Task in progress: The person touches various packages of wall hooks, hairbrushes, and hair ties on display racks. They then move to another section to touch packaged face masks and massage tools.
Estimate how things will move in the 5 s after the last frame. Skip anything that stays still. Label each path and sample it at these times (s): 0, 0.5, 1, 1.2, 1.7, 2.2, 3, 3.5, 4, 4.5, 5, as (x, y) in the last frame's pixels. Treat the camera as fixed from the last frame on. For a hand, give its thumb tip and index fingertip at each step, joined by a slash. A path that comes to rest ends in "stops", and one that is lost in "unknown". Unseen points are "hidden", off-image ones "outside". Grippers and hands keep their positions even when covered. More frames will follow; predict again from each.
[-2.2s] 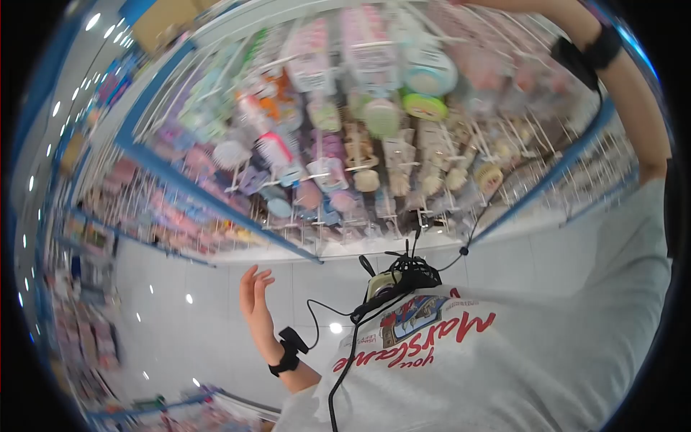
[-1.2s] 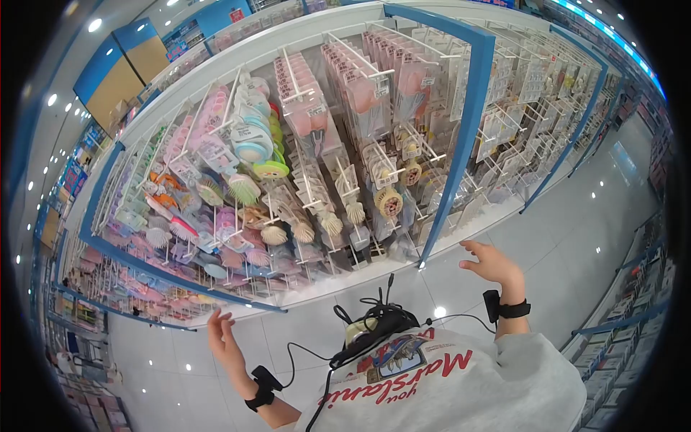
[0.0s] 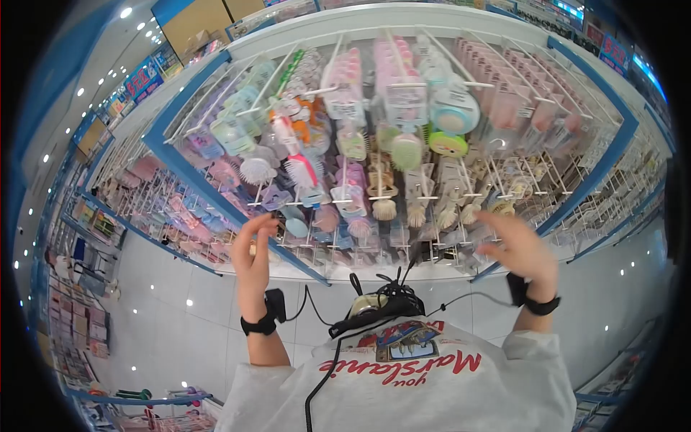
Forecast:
pink-carded green hairbrush pack: (345, 113) (345, 113) (349, 98) (347, 98) (346, 105) (344, 115) stops
left hand: (268, 229)/(269, 214) (332, 127)/(324, 108) (337, 100)/(334, 96) (333, 104)/(333, 102) (313, 148)/(312, 131) (174, 207)/(173, 181) (154, 410)/(122, 370) outside (211, 400)/(205, 390) (203, 353)/(197, 345) (139, 330)/(134, 326)
right hand: (484, 251)/(481, 216) (323, 60)/(324, 41) (369, 68)/(339, 56) (370, 71)/(344, 58) (357, 72)/(365, 72) (279, 59)/(277, 28) unknown

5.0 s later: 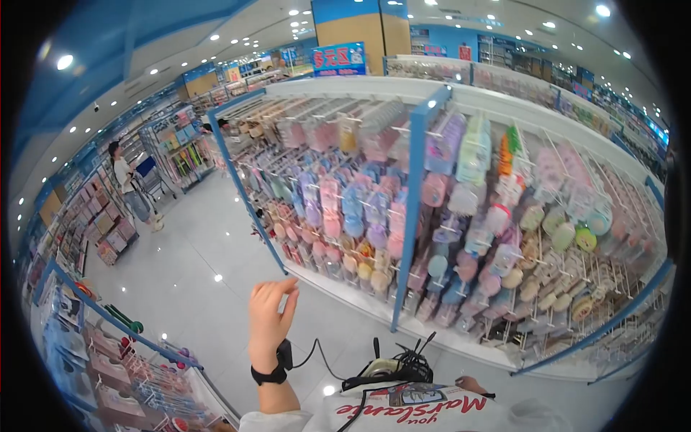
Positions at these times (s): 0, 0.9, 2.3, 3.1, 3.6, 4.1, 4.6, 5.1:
left hand: (297, 292)/(297, 284) (268, 291)/(269, 285) (306, 288)/(309, 282) (375, 153)/(350, 138) (384, 140)/(359, 122) (376, 145)/(359, 124) (355, 113)/(375, 116) (358, 116)/(371, 119)
right hand: (454, 385)/(455, 382) outside (430, 244)/(435, 220) (437, 256)/(438, 240) (384, 227)/(383, 214) (365, 141)/(385, 130) (400, 120)/(400, 126) (387, 123)/(386, 127)

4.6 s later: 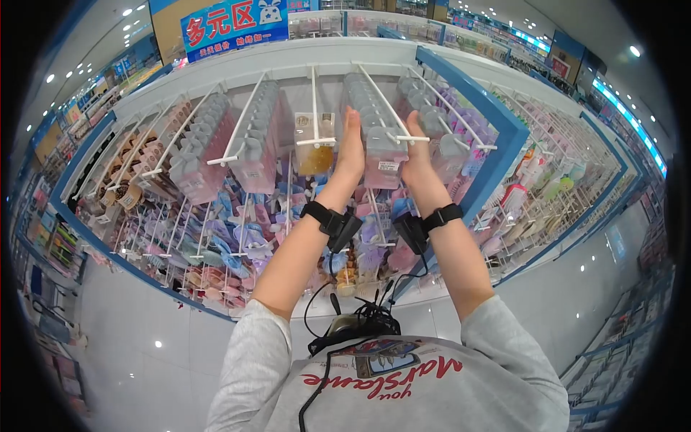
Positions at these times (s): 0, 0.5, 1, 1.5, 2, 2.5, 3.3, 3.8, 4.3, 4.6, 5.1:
left hand: (355, 112)/(366, 107) (358, 117)/(352, 112) (311, 160)/(294, 139) (304, 155)/(297, 143) (279, 237)/(272, 213) (254, 267)/(230, 241) (234, 125)/(262, 121) (232, 134)/(255, 129) (210, 168)/(230, 154) (179, 213)/(200, 189) (152, 236)/(182, 213)
right hand: (418, 111)/(391, 113) (408, 121)/(389, 123) (356, 193)/(367, 154) (319, 177)/(337, 140) (360, 215)/(368, 187) (329, 227)/(328, 193) (271, 121)/(265, 124) (270, 134)/(264, 135) (278, 161)/(286, 147) (343, 184)/(332, 185) (344, 278)/(341, 282)

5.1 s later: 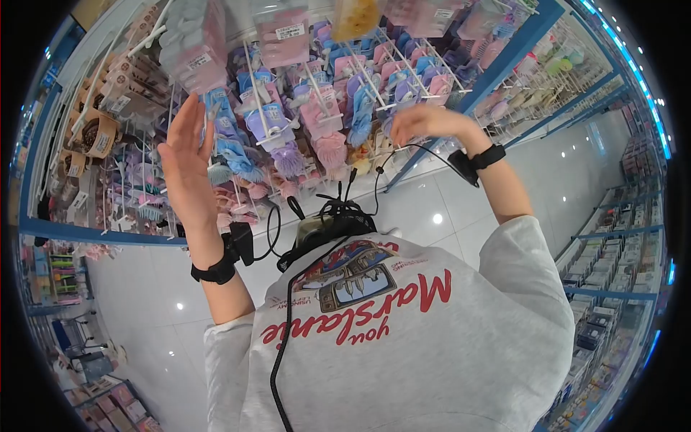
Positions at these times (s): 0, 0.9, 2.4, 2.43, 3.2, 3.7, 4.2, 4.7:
left hand: (155, 143)/(191, 99) (149, 145)/(124, 154) (104, 105)/(127, 84) (104, 109)/(127, 87) (99, 210)/(104, 197) (118, 229)/(122, 214) (137, 247)/(135, 230) (136, 255)/(136, 240)
right hand: (405, 134)/(399, 140) (391, 189)/(389, 187) (123, 75)/(122, 81) (126, 77)/(125, 82) (53, 214)/(69, 197) (81, 41)/(93, 15) (121, 38)/(146, 16) (120, 52)/(144, 29)

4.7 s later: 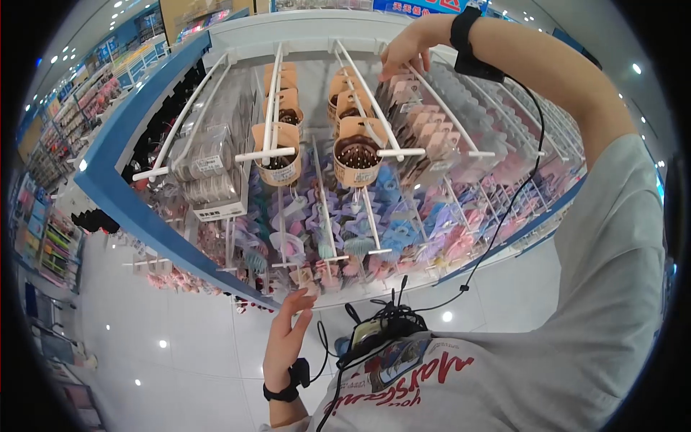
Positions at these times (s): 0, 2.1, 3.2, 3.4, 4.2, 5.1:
left hand: (308, 314)/(305, 295) (320, 351)/(317, 325) (389, 430)/(370, 422) outside unknown

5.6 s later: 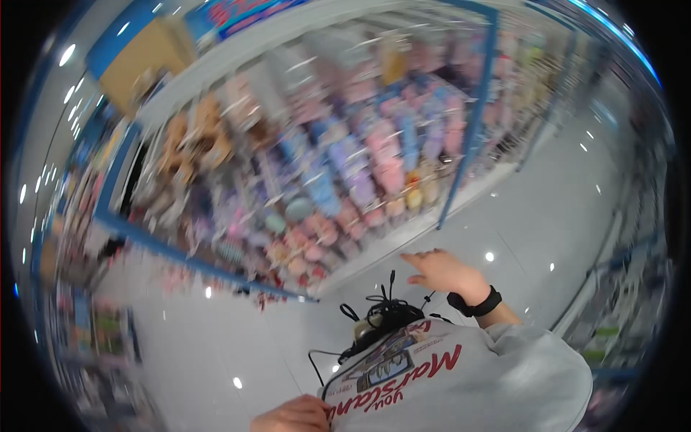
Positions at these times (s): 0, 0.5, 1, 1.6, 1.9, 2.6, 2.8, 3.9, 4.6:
left hand: outside (418, 337)/(424, 333) (467, 346)/(461, 350) (575, 377)/(554, 375) (624, 333)/(603, 354) unknown
right hand: (412, 281)/(407, 254) (505, 344)/(522, 334) (470, 411)/(484, 412) outside outside unknown

